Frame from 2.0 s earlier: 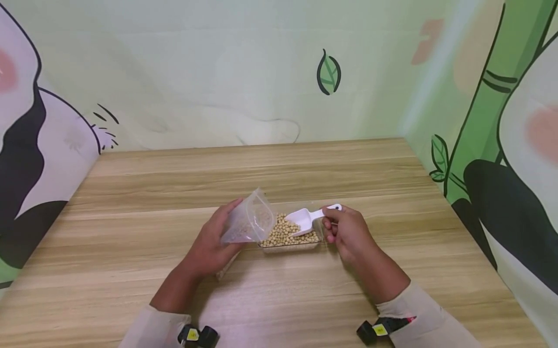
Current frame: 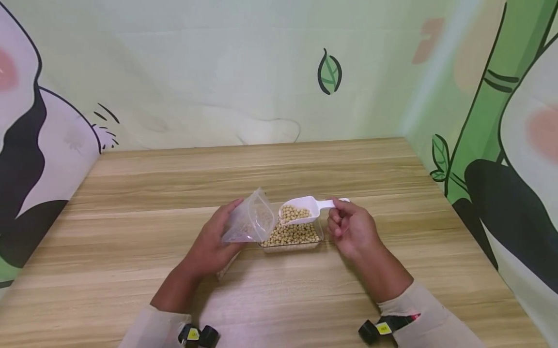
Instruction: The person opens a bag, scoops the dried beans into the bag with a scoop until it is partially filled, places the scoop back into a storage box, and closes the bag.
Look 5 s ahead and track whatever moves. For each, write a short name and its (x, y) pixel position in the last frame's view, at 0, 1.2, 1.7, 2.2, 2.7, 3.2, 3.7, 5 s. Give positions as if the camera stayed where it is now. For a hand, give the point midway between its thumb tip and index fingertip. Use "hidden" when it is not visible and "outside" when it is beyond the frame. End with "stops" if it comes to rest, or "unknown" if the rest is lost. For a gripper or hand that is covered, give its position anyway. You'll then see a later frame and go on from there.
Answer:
white plastic scoop: (309, 208) (296, 206) (294, 209) (299, 204) (320, 200) (314, 214) (312, 205) (314, 224)
right hand: (326, 199) (314, 198) (309, 202) (316, 199) (332, 191) (310, 208) (302, 208) (316, 213)

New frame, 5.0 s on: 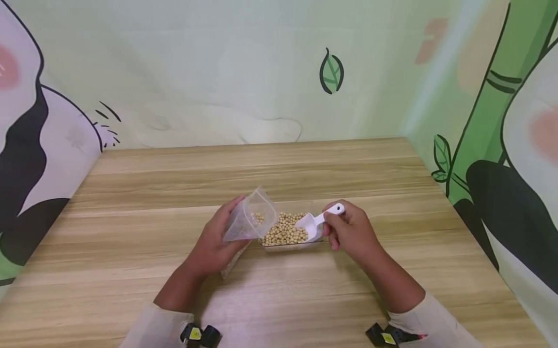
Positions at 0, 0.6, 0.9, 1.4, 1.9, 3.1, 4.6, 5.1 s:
white plastic scoop: (315, 223) (314, 225) (312, 226) (311, 225) (311, 221) (313, 209) (293, 218) (305, 210)
right hand: (317, 213) (321, 214) (321, 213) (323, 213) (325, 210) (331, 200) (309, 218) (323, 205)

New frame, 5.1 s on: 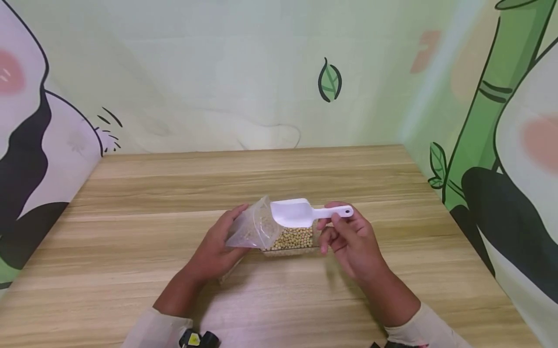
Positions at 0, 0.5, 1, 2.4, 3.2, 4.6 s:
white plastic scoop: (303, 214) (319, 214) (316, 224) (310, 231) (306, 231) (312, 212)
right hand: (321, 209) (331, 204) (315, 218) (314, 223) (317, 222) (328, 207)

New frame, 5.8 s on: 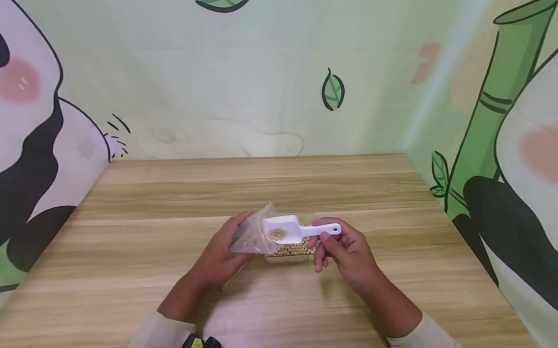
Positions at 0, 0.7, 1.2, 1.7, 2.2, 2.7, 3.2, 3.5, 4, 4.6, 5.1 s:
white plastic scoop: (295, 230) (290, 230) (300, 224) (317, 218) (318, 229) (317, 234) (315, 235) (312, 237) (308, 240) stops
right hand: (310, 227) (306, 235) (315, 223) (329, 211) (317, 222) (311, 229) (315, 225) (315, 228) (313, 232) (314, 232) (318, 230)

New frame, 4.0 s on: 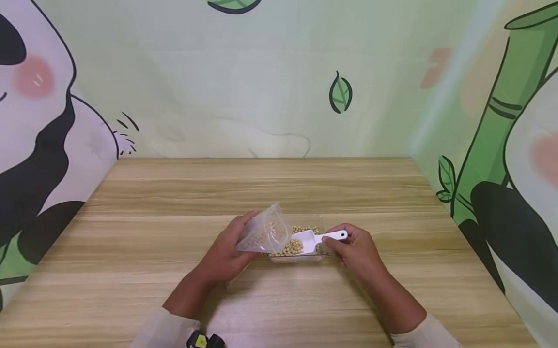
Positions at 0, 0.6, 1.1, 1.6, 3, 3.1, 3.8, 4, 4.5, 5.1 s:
white plastic scoop: (313, 241) (311, 242) (310, 241) (309, 240) (313, 225) (310, 226) (300, 232) (300, 229) (323, 220) (327, 230)
right hand: (318, 233) (319, 233) (323, 231) (325, 231) (330, 221) (326, 222) (314, 228) (315, 229) (335, 214) (325, 220)

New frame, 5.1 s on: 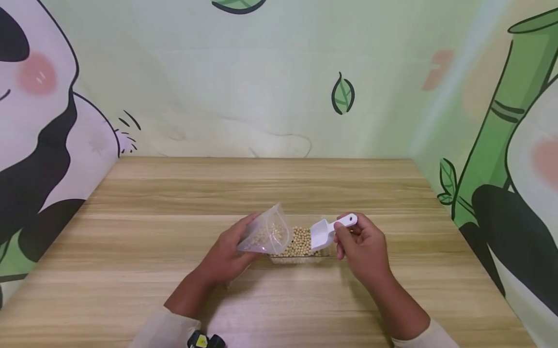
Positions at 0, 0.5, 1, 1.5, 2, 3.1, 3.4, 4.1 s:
white plastic scoop: (329, 231) (322, 235) (318, 237) (308, 240) (306, 241) (313, 234) (320, 228) (310, 226)
right hand: (327, 221) (318, 225) (320, 227) (313, 230) (312, 232) (326, 225) (335, 220) (325, 219)

